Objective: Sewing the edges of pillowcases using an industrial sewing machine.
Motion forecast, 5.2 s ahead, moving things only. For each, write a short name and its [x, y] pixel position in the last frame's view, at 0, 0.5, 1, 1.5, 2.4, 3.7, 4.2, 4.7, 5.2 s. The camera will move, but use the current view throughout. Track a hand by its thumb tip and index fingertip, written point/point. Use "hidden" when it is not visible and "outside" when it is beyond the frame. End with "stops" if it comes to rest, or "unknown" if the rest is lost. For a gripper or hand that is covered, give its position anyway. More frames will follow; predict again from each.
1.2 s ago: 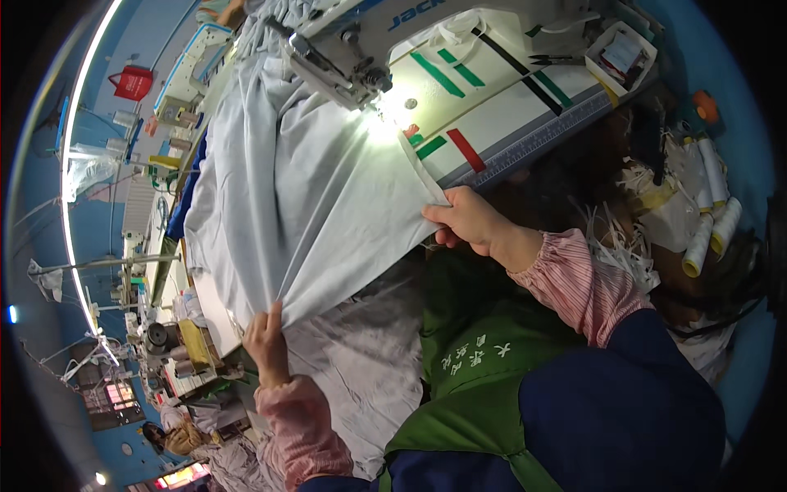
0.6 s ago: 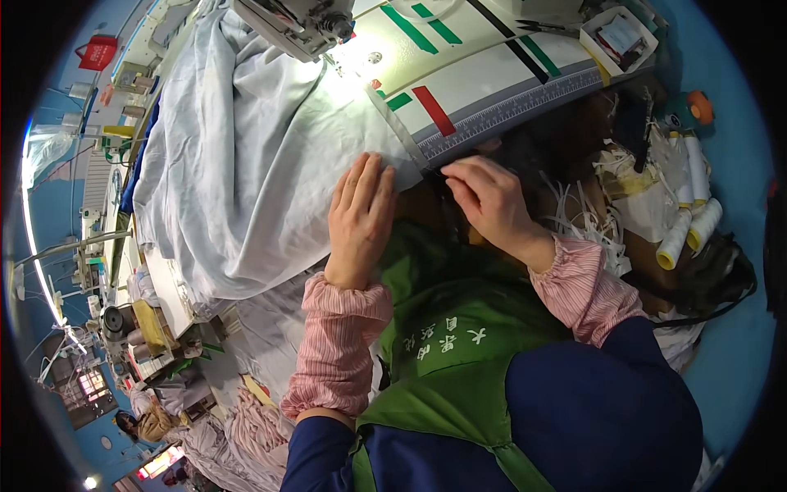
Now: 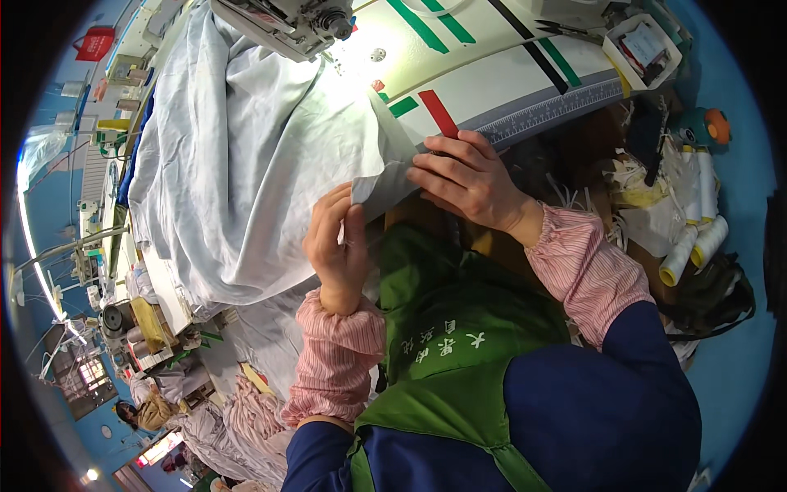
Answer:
pale grey pillowcase: [271, 166] [269, 160] [258, 155] [235, 156] [242, 151] [213, 139] [209, 146] [215, 145] [219, 136]
white ribbon strip: [437, 14] [437, 14] [437, 14] [437, 14] [437, 14] [417, 15] [354, 61] [368, 65] [402, 39]
left hand: [361, 205]/[362, 199] [414, 200]/[411, 192] [390, 174]/[388, 158] [365, 155]/[364, 132] [357, 156]/[364, 138] [356, 148]/[355, 116] [324, 86]/[323, 85] [324, 109]/[333, 97] [322, 111]/[337, 95]
right hand: [433, 188]/[413, 172] [433, 185]/[421, 171] [429, 188]/[423, 175] [389, 175]/[392, 140] [398, 183]/[394, 153] [429, 24]/[429, 19] [369, 57]/[382, 54] [392, 55]/[402, 49] [385, 94]/[392, 61]

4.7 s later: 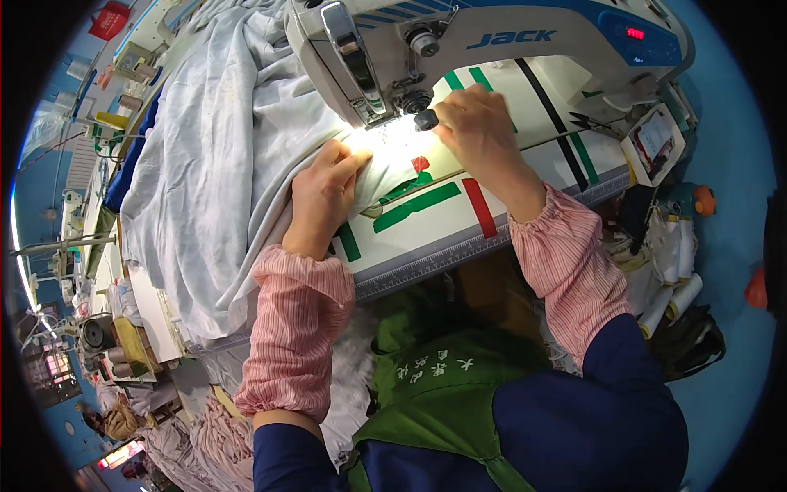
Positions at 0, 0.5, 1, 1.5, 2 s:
white ribbon strip: [416, 137] [455, 118] [457, 117] [431, 136] [401, 131]
left hand: [357, 168]/[368, 158] [354, 169]/[372, 156] [352, 170]/[373, 155] [352, 162]/[371, 148] [351, 156]/[367, 141]
right hand: [435, 127]/[447, 123] [424, 167]/[435, 134] [429, 159]/[447, 123] [432, 158]/[448, 118] [411, 123]/[413, 108]

